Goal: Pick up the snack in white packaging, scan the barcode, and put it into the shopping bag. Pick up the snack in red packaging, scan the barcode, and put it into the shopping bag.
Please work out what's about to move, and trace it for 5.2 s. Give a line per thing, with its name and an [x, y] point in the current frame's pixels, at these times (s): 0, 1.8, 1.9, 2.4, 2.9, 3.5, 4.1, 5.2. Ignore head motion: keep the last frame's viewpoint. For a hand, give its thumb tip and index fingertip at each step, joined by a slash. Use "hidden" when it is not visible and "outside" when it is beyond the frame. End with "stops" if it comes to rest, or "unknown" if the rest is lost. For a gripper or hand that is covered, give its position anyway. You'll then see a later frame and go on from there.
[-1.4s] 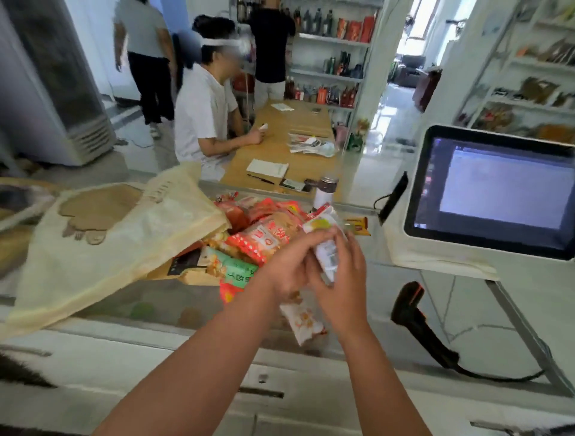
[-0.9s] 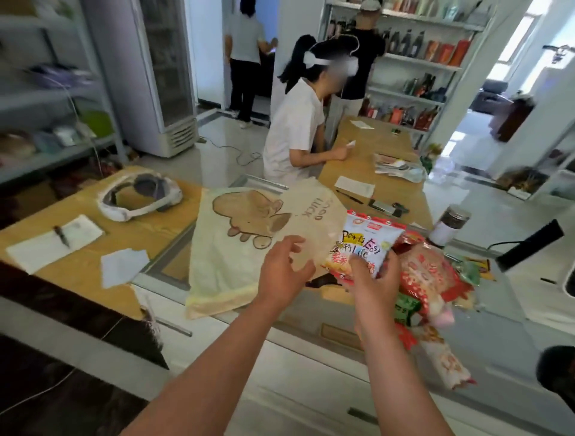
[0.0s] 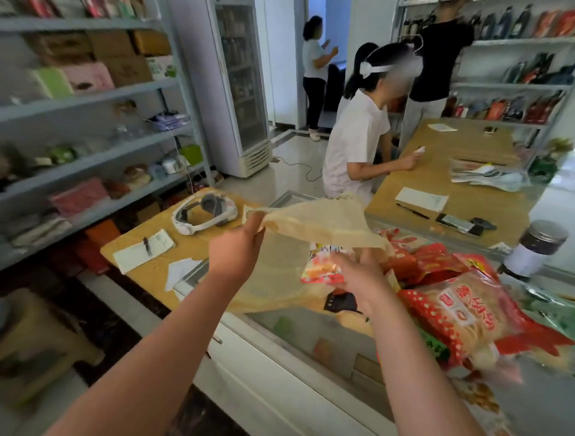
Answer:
red and clear bag of chips: [467, 310] [467, 310] [467, 310] [491, 310] [483, 303] [442, 270] [494, 270] outside
pale yellow cartoon shopping bag: [296, 247] [281, 265] stops
left hand: [260, 225]/[260, 209] [425, 230]/[432, 234] [457, 246]/[457, 250] [478, 347]/[461, 275] [473, 316]/[467, 247] [407, 209]/[418, 219] [424, 206]/[437, 224] outside/[556, 186]
right hand: [330, 253]/[341, 251] [373, 272]/[365, 265] [409, 287]/[399, 283] [473, 336]/[468, 299] [486, 334]/[513, 281] [479, 287]/[494, 295] [525, 333]/[490, 310] outside

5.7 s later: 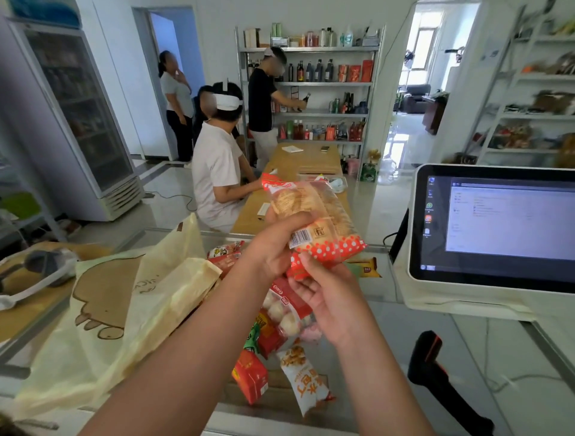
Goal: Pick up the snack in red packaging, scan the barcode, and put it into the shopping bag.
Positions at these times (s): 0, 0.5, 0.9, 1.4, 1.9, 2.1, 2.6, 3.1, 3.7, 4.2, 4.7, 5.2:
red and clear bag of chips: [313, 223] [336, 232] [376, 268] [372, 267] [362, 269] stops
black barcode scanner: [438, 376] [438, 376] [438, 376] [435, 369] [461, 325] [464, 321] [465, 318] [468, 317] [474, 318] [475, 317] [476, 319] [481, 322]
left hand: [319, 217]/[302, 202] [353, 230]/[327, 209] [397, 266]/[372, 251] [391, 263]/[362, 250] [382, 266]/[348, 250] [386, 266]/[349, 248] [385, 264]/[346, 246] [384, 264]/[343, 243] stops
right hand: [299, 252]/[298, 243] [340, 272]/[341, 267] [435, 352]/[446, 339] [430, 388]/[437, 373] [453, 341]/[460, 339] [455, 340]/[465, 336] [452, 336]/[463, 332] [457, 335]/[468, 336] [459, 334]/[467, 334] [458, 333]/[467, 332] [456, 333]/[465, 330] [462, 339]/[469, 337]

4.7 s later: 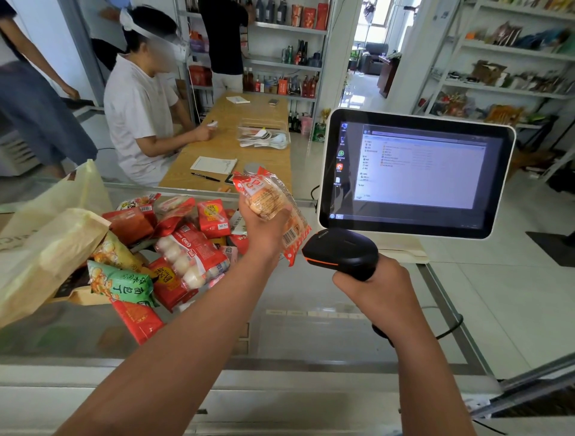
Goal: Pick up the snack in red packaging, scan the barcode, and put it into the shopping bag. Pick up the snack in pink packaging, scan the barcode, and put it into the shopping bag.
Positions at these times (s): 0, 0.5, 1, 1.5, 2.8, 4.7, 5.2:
red and clear bag of chips: [272, 212] [273, 214] [273, 222] [266, 263] outside hidden hidden
black barcode scanner: [345, 256] [348, 258] [348, 273] [326, 319] [316, 322] stops
pale yellow cartoon shopping bag: [49, 243] [49, 243] [49, 243] [49, 243] [49, 243] [110, 208] [11, 234]
left hand: [290, 208]/[248, 190] [290, 210]/[249, 189] [292, 220]/[249, 199] [279, 259]/[250, 239] outside outside outside
right hand: [335, 272]/[342, 269] [339, 277]/[344, 275] [338, 290]/[344, 283] [324, 338]/[329, 319] outside/[1, 267] unknown

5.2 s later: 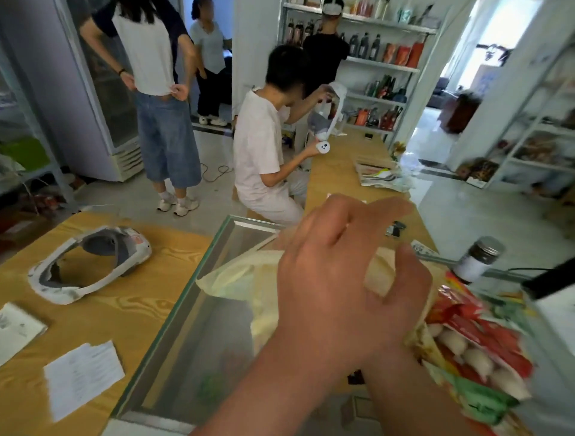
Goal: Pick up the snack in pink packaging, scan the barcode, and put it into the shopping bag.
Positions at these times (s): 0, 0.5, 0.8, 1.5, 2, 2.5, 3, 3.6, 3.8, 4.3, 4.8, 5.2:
pink-red pack of small drink bottles: [476, 352] [476, 352] [476, 352] [489, 358] [511, 373] [574, 358] outside outside outside outside outside outside
pale yellow cartoon shopping bag: [270, 292] [283, 275] stops
left hand: [400, 242]/[406, 201] [541, 292]/[554, 290] [561, 301]/[572, 303] [537, 333]/[548, 334] [524, 339]/[533, 337] [557, 319]/[504, 311] outside outside outside outside outside outside

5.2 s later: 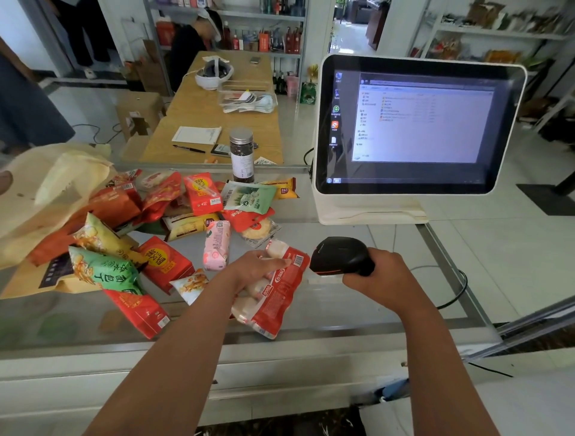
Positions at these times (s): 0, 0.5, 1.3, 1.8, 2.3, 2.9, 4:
pink-red pack of small drink bottles: [271, 288] [271, 289] [273, 291] [260, 291] outside outside outside
black barcode scanner: [344, 259] [345, 260] [334, 278] [353, 288] stops
pale yellow cartoon shopping bag: [47, 198] [47, 198] [47, 198] [47, 198] [47, 198] [43, 209] outside
left hand: [290, 258]/[282, 260] [290, 258]/[282, 259] [291, 259]/[277, 263] [276, 254]/[264, 255] outside outside outside
right hand: [343, 275]/[348, 265] [345, 277]/[349, 267] [331, 297]/[339, 276] [288, 268]/[301, 245] outside outside outside

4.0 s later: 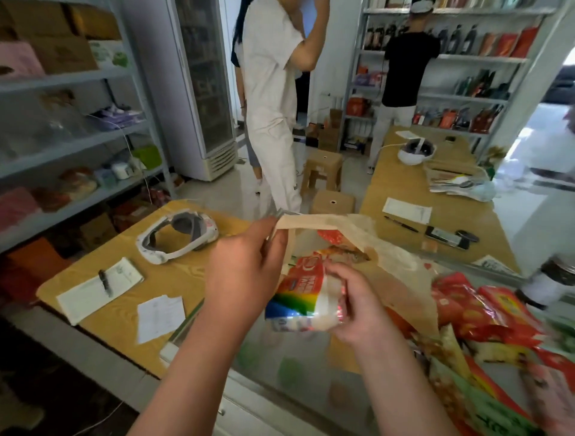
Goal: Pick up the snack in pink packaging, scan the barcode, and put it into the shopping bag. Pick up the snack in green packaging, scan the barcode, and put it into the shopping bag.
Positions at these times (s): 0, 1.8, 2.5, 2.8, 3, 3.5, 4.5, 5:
green snack packet: [472, 409] [472, 409] [472, 409] [469, 394] [533, 405] outside outside outside
pale yellow cartoon shopping bag: [359, 261] [350, 262] [319, 275] stops
left hand: [282, 225]/[286, 222] [296, 215]/[281, 239] [455, 334]/[445, 316] [467, 342]/[454, 338] [483, 355]/[454, 382] outside outside outside
right hand: [320, 261]/[309, 266] [359, 227]/[352, 228] [483, 392]/[482, 357] [482, 423]/[477, 377] [544, 402]/[550, 388] outside outside outside

